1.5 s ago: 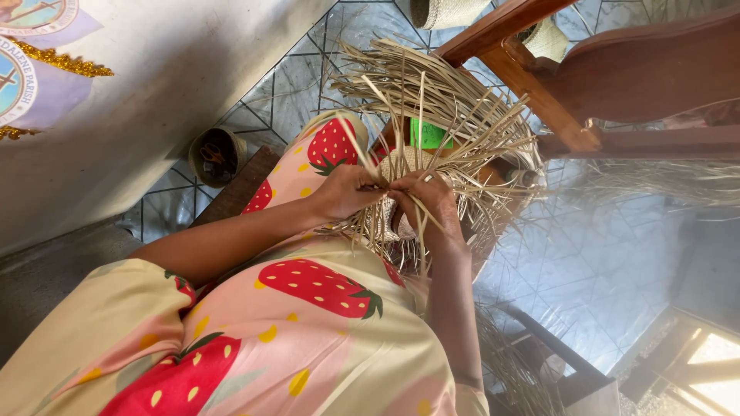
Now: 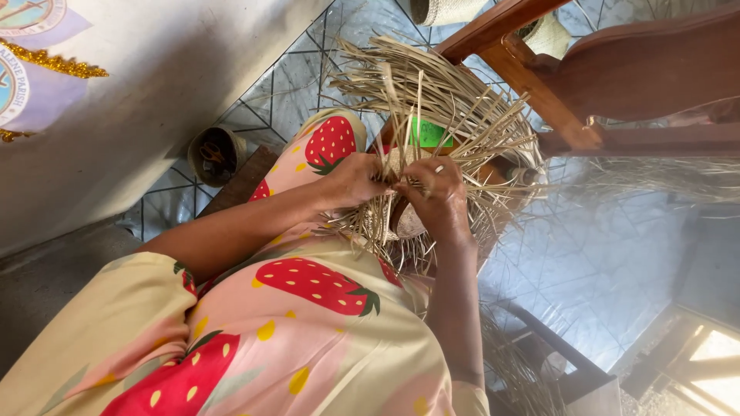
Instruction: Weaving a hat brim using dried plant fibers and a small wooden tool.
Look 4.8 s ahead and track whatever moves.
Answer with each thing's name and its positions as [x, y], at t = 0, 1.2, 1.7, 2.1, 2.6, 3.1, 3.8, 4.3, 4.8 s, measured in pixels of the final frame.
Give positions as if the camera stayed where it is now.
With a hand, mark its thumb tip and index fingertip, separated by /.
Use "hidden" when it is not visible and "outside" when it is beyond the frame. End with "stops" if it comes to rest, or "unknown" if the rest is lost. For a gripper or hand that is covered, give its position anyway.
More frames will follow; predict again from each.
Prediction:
left hand: [395, 190]/[394, 190] [401, 192]/[398, 193] [402, 187]/[404, 185] [404, 192]/[405, 188] [403, 190]/[406, 179] [401, 189]/[403, 184] [401, 189]/[406, 181] stops
right hand: [397, 182]/[402, 176] [399, 196]/[403, 193] [412, 194]/[410, 195] [405, 172]/[407, 174] [410, 173]/[414, 174] [411, 198]/[414, 198] [415, 205]/[401, 194] [402, 205]/[404, 190] [410, 178]/[408, 180]

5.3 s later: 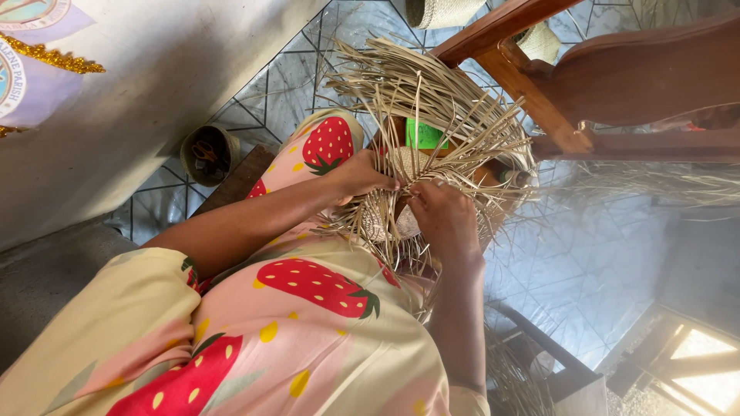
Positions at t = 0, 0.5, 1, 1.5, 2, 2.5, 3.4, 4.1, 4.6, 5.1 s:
left hand: [399, 186]/[396, 178] [401, 190]/[403, 184] [400, 194]/[403, 187] [391, 197]/[386, 193] [401, 186]/[401, 182] [425, 157]/[423, 156] [372, 189]/[365, 188] [386, 202]/[388, 200] [366, 187]/[362, 184] [369, 191]/[369, 190]
right hand: [409, 200]/[413, 195] [424, 191]/[420, 191] [423, 187]/[429, 204] [462, 168]/[434, 169] [400, 197]/[404, 194] [323, 209]/[317, 216] [321, 243]/[316, 243] [404, 180]/[409, 177] [437, 141]/[435, 144] [536, 168]/[533, 168]

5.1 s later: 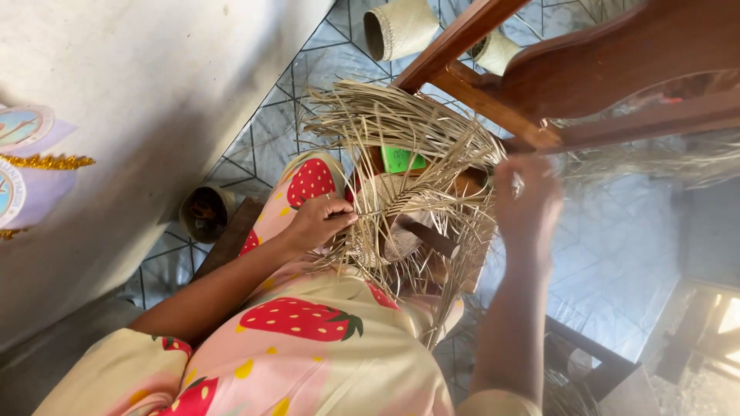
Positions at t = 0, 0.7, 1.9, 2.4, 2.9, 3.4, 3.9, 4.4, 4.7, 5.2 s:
partly woven straw hat on a wooden form: [388, 217] [388, 217] [395, 213] [405, 215] [392, 217] stops
left hand: [354, 220]/[354, 219] [358, 236]/[342, 247] [357, 225]/[333, 233] [368, 222]/[366, 228] [345, 221]/[344, 219] [344, 216]/[344, 220] [350, 225]/[350, 227] [343, 222]/[350, 221] [337, 222]/[339, 223] [344, 221]/[347, 218]
right hand: [499, 172]/[496, 172] [437, 233]/[442, 232] [418, 234]/[432, 231] [387, 228]/[384, 218] [384, 220]/[385, 223] [378, 223]/[380, 220] [356, 224]/[362, 226] [351, 218]/[350, 213] [350, 213]/[353, 209] [364, 224]/[360, 229]

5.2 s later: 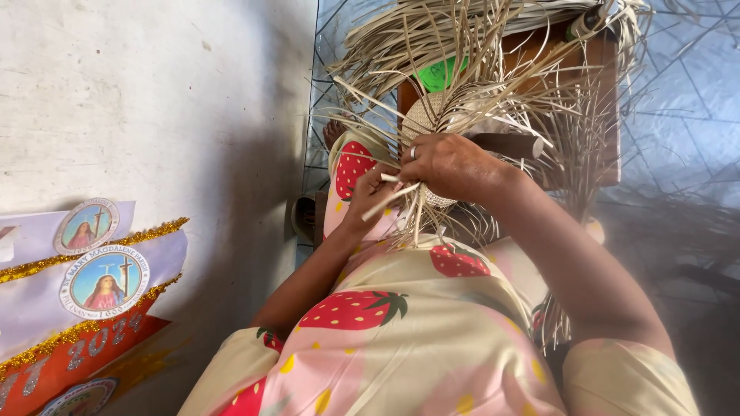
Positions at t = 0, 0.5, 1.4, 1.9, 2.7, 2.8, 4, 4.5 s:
right hand: [413, 173]/[411, 181] [398, 163]/[397, 156] [400, 161]/[404, 146] [412, 173]/[413, 168] [408, 161]/[408, 168] [406, 157]/[401, 164] [415, 165]/[411, 163] [409, 153]/[414, 143]

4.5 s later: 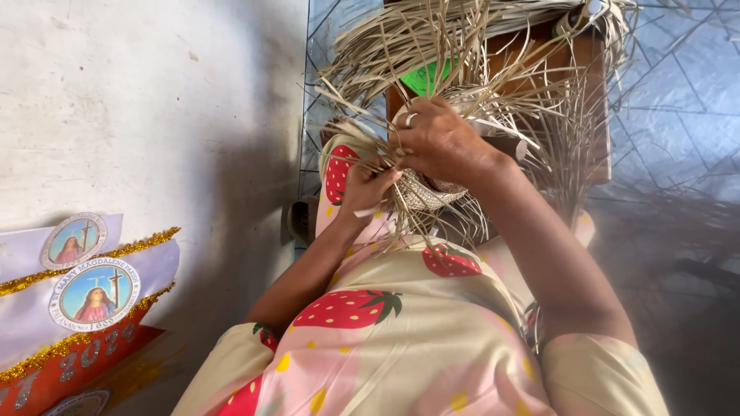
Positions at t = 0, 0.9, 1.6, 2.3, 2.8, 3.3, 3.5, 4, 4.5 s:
left hand: [398, 173]/[394, 173] [404, 174]/[400, 172] [412, 162]/[405, 168] [405, 164]/[400, 162] [410, 166]/[402, 168] [410, 167]/[406, 159] [410, 168]/[406, 160] [410, 163]/[406, 161] [410, 160]/[406, 157]
right hand: [393, 160]/[397, 149] [395, 148]/[393, 150] [412, 157]/[408, 156] [406, 164]/[405, 162] [409, 156]/[401, 155] [398, 159]/[408, 149] [402, 169]/[406, 153] [417, 162]/[413, 162] [406, 140]/[402, 141]

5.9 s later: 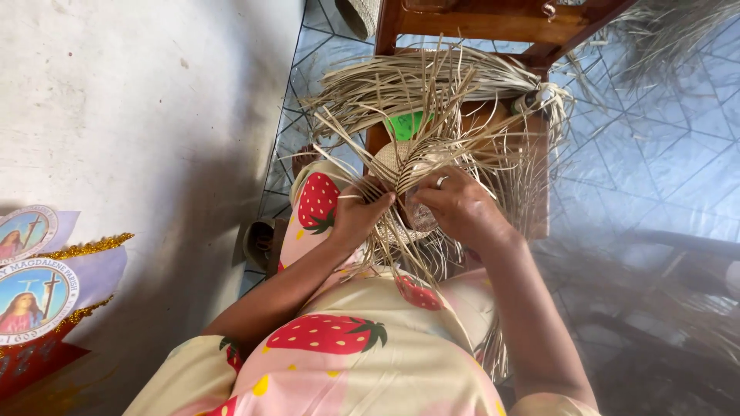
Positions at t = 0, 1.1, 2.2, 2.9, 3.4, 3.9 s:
left hand: [397, 196]/[394, 191] [395, 198]/[388, 193] [398, 193]/[393, 185] [384, 193]/[382, 190] [391, 180]/[386, 182] [368, 212]/[366, 198]
right hand: [421, 197]/[418, 204] [397, 179]/[386, 163] [396, 192]/[392, 185] [367, 216]/[363, 217] [352, 238]/[344, 239] [338, 242]/[333, 245]

